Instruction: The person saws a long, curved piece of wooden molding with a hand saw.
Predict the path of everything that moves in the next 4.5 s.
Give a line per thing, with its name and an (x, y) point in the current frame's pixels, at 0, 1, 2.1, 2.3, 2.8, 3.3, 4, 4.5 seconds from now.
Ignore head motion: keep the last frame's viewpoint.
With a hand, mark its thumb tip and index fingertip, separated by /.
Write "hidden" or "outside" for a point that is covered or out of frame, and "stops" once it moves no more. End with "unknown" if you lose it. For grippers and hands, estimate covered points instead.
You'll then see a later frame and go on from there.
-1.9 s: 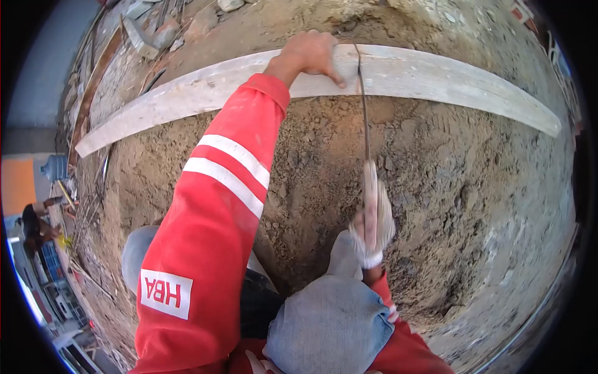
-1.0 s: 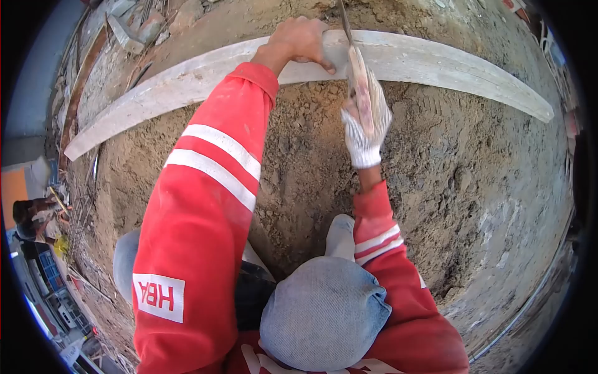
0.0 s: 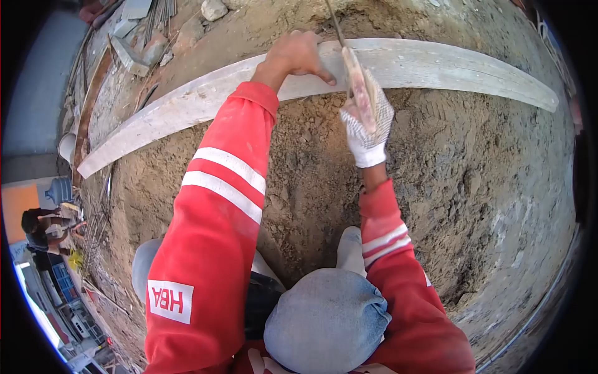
hand saw with wooden handle: (349, 54) (353, 81) (353, 84) (353, 82) (347, 60) (350, 56) (347, 47) (352, 81)
right hand: (349, 113)/(360, 73) (355, 141)/(365, 107) (359, 140)/(365, 107) (357, 144)/(363, 112) (348, 113)/(357, 85) (353, 114)/(360, 82) (350, 115)/(359, 73) (352, 137)/(363, 106)

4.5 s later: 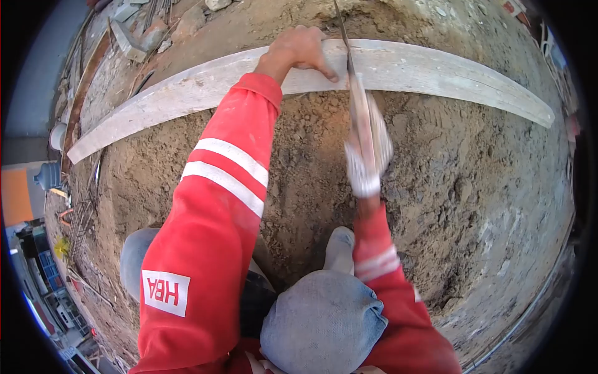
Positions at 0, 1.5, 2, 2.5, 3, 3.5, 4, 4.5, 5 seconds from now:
hand saw with wooden handle: (354, 80) (365, 163) (367, 166) (365, 181) (361, 143) (358, 103) (355, 71) (355, 59) (352, 47)
right hand: (349, 137)/(364, 106) (361, 184)/(367, 151) (361, 193)/(371, 164) (360, 201)/(367, 176) (356, 182)/(368, 144) (358, 158)/(367, 124) (348, 133)/(365, 100) (340, 116)/(364, 82) (347, 105)/(360, 82)

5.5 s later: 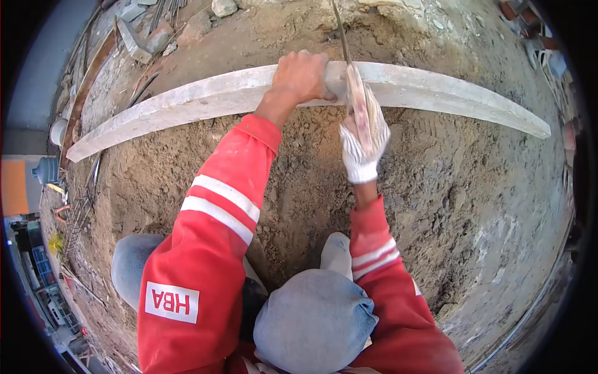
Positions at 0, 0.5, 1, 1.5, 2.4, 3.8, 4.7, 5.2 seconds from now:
hand saw with wooden handle: (351, 69) (354, 85) (359, 133) (356, 179) (358, 125) (361, 164) (359, 145) (358, 135)
right hand: (345, 133)/(362, 103) (350, 151)/(368, 118) (352, 187)/(367, 159) (348, 213)/(363, 180) (353, 175)/(364, 149) (358, 200)/(365, 173) (352, 193)/(366, 157) (347, 186)/(364, 153)

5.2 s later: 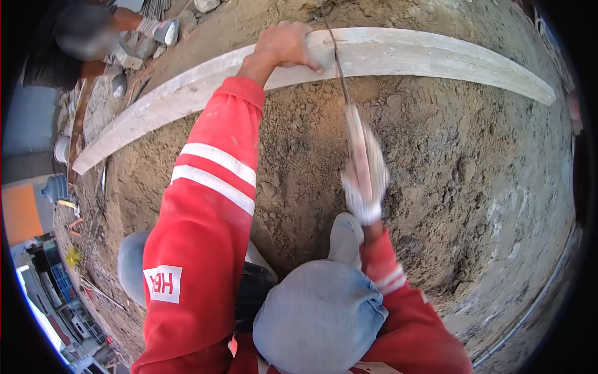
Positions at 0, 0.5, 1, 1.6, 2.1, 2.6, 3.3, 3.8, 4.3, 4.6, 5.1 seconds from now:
hand saw with wooden handle: (350, 108) (345, 82) (340, 63) (335, 39) (335, 44) (335, 38) (342, 75) (340, 58) (336, 43) (335, 43) (360, 149)
right hand: (346, 162)/(359, 126) (348, 141)/(356, 107) (342, 122)/(352, 86) (334, 96)/(346, 60) (340, 106)/(349, 66) (335, 100)/(347, 60) (343, 135)/(354, 97) (342, 114)/(350, 82) (333, 91)/(344, 62) (337, 94)/(345, 63) (360, 191)/(367, 157)

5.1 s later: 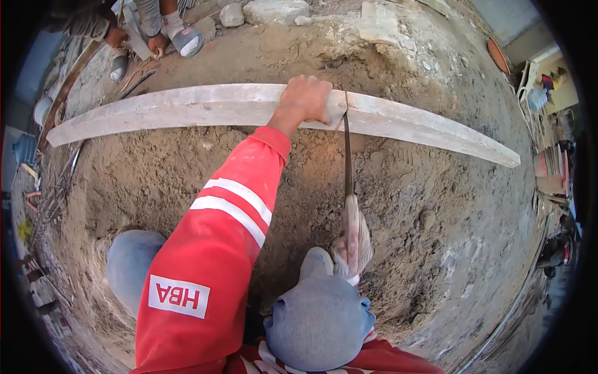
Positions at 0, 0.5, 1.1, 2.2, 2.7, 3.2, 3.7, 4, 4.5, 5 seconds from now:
hand saw with wooden handle: (350, 194) (350, 197) (349, 197) (347, 202) (350, 198) (353, 155) (355, 117) (352, 155) (354, 181) (350, 190)
left hand: (325, 122)/(320, 97) (324, 119)/(321, 91) (326, 124)/(320, 93) (325, 122)/(319, 94) (327, 120)/(319, 91) (325, 123)/(318, 93) (321, 124)/(317, 92) (321, 118)/(318, 88) (321, 115)/(324, 82) (324, 109)/(320, 89)
right hand: (344, 228)/(356, 201) (338, 235)/(355, 199) (336, 234)/(356, 200) (334, 240)/(357, 207) (337, 236)/(359, 203) (334, 208)/(363, 174) (334, 166)/(360, 134) (335, 206)/(361, 170) (350, 219)/(358, 189) (344, 222)/(357, 200)

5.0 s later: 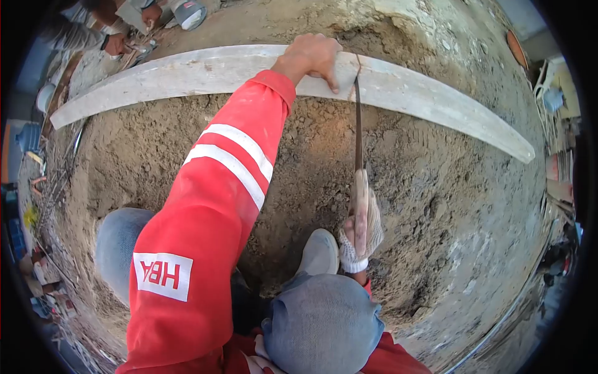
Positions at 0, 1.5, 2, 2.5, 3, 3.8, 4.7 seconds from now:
hand saw with wooden handle: (360, 170) (361, 107) (361, 98) (365, 77) (368, 62) (360, 108) (364, 69)
left hand: (334, 81)/(330, 59) (334, 87)/(329, 56) (333, 88)/(329, 54) (334, 89)/(330, 56) stops
right hand: (352, 205)/(367, 181) (347, 162)/(367, 135) (347, 153)/(367, 124) (354, 135)/(371, 102) (354, 105)/(370, 79) (353, 162)/(367, 131) (348, 126)/(369, 95)

